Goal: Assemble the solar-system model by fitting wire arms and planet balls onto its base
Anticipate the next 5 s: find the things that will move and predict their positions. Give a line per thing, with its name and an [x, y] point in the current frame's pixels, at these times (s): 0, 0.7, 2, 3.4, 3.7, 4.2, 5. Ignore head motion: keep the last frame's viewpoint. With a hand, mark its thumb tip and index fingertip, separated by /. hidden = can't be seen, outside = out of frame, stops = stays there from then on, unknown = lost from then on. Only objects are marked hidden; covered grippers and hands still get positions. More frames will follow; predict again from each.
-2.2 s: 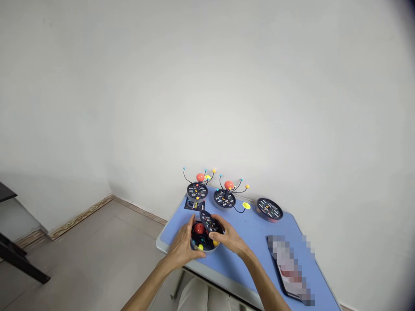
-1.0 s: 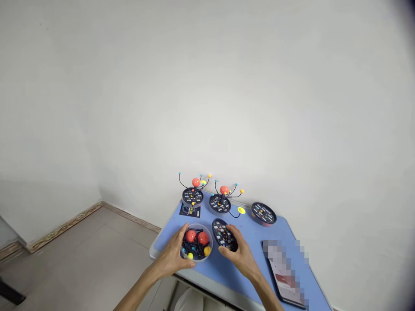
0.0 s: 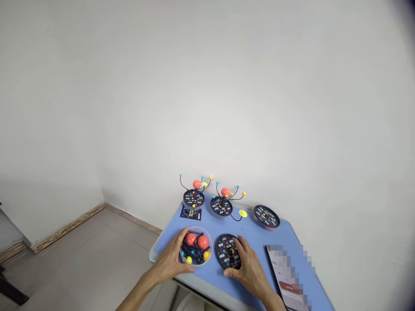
left hand: [191, 269]/[190, 228] [192, 273]/[190, 228] [190, 270]/[189, 227] [186, 260]/[187, 225] [189, 258]/[187, 225] [188, 257]/[187, 225] [191, 256]/[187, 225]
right hand: [224, 268]/[232, 239] [232, 228]/[230, 218] [236, 270]/[238, 245] [194, 233]/[194, 232] [189, 238]/[192, 233] [198, 232]/[195, 232] [213, 242]/[210, 244]

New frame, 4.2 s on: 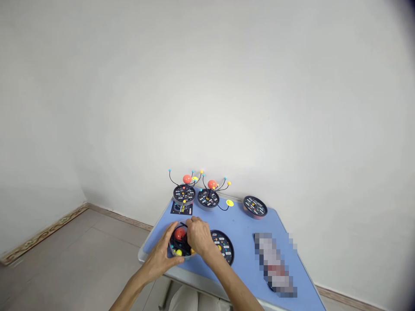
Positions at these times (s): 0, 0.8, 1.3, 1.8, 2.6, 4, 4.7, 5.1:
black center post: hidden [203, 234] [196, 236] [195, 243] [198, 237] [222, 233] hidden hidden
left hand: [180, 254]/[178, 222] [183, 253]/[178, 222] [178, 243]/[176, 222] [186, 241]/[195, 238] [188, 242]/[191, 246] [183, 246]/[192, 241] [171, 242]/[181, 235] [173, 246]/[180, 245]
right hand: [190, 228]/[186, 228] [204, 237]/[202, 240] [198, 239]/[194, 242] [196, 243]/[193, 249] [198, 238]/[197, 237] [219, 234]/[218, 234] [191, 241]/[188, 242] [193, 231]/[188, 231]

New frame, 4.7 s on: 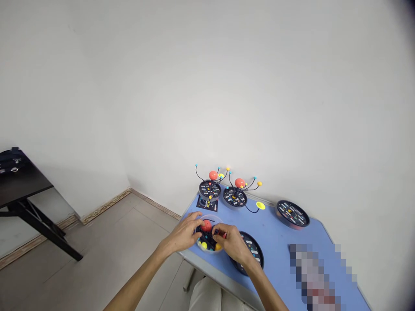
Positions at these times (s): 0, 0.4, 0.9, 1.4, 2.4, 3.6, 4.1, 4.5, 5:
black center post: hidden hidden hidden hidden [237, 291] [232, 296] [275, 262] [261, 244] [250, 244]
left hand: [197, 233]/[206, 228] [199, 238]/[205, 238] [200, 230]/[207, 234] [197, 227]/[207, 226] [240, 267]/[237, 270] [244, 288]/[239, 283] [235, 274]/[241, 275] [242, 275]/[239, 256] [245, 274]/[237, 251]
right hand: [217, 237]/[213, 237] [218, 227]/[213, 227] [216, 241]/[212, 248] [219, 241]/[219, 245] [240, 294]/[232, 295] outside [265, 259]/[263, 259] [251, 245]/[251, 249] [246, 246]/[245, 249]

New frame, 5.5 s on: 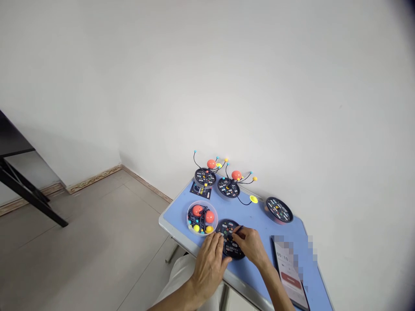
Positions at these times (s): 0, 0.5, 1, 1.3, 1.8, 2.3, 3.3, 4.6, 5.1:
straight black connector arm: hidden hidden hidden hidden hidden hidden [217, 228] [176, 221] [185, 223]
left hand: [230, 255]/[224, 237] [231, 257]/[225, 235] [232, 258]/[225, 233] [234, 257]/[225, 233] [228, 258]/[225, 237] [189, 249]/[196, 236] [197, 217]/[199, 215] [173, 214]/[175, 214] [184, 221]/[185, 215]
right hand: [234, 233]/[232, 238] [235, 234]/[234, 239] [233, 235]/[234, 244] [232, 236]/[232, 243] [241, 229]/[237, 230] [208, 218]/[205, 219] [217, 230]/[213, 238] [195, 211]/[192, 212] [208, 223]/[208, 230]

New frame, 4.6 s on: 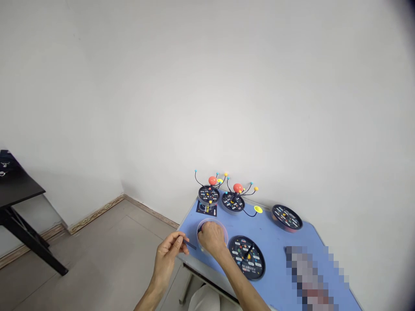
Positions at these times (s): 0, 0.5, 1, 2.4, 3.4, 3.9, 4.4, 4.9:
straight black connector arm: [187, 244] [196, 244] [209, 262] [241, 303] [251, 310] outside [264, 297] [269, 252]
curved black wire arm: hidden [220, 229] [251, 263] outside outside outside outside [307, 258]
left hand: [184, 236]/[186, 236] [196, 241]/[196, 235] [203, 254]/[205, 251] [230, 292]/[228, 285] [237, 293]/[238, 294] [237, 296]/[238, 303] [257, 287]/[255, 281] [259, 250]/[264, 249]
right hand: [204, 232]/[202, 233] [218, 240]/[220, 248] [237, 272]/[233, 275] outside outside outside outside [287, 251]/[282, 255]

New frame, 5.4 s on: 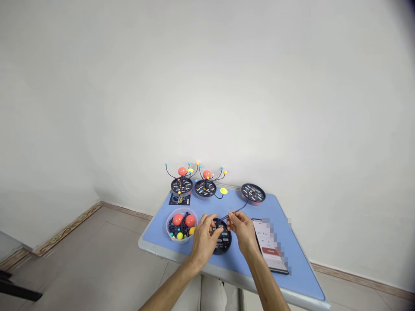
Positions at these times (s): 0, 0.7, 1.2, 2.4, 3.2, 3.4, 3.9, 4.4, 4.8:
curved black wire arm: [241, 208] [239, 208] [237, 211] [228, 207] stops
curved black wire arm: hidden hidden hidden hidden hidden [181, 217] [178, 217] [184, 206] [211, 205]
left hand: [219, 227]/[219, 216] [216, 226]/[221, 224] [215, 231]/[220, 229] [202, 227]/[206, 223] [179, 219]/[186, 220] [175, 217]/[180, 217] [172, 215]/[175, 214] [171, 219]/[177, 216] [183, 218]/[185, 218]
right hand: [228, 211]/[230, 218] [223, 214]/[226, 219] [222, 219]/[226, 225] [229, 219]/[226, 215] [210, 240]/[204, 239] [208, 238]/[200, 237] [186, 214]/[182, 218] [196, 208]/[190, 211] [206, 214]/[209, 218]

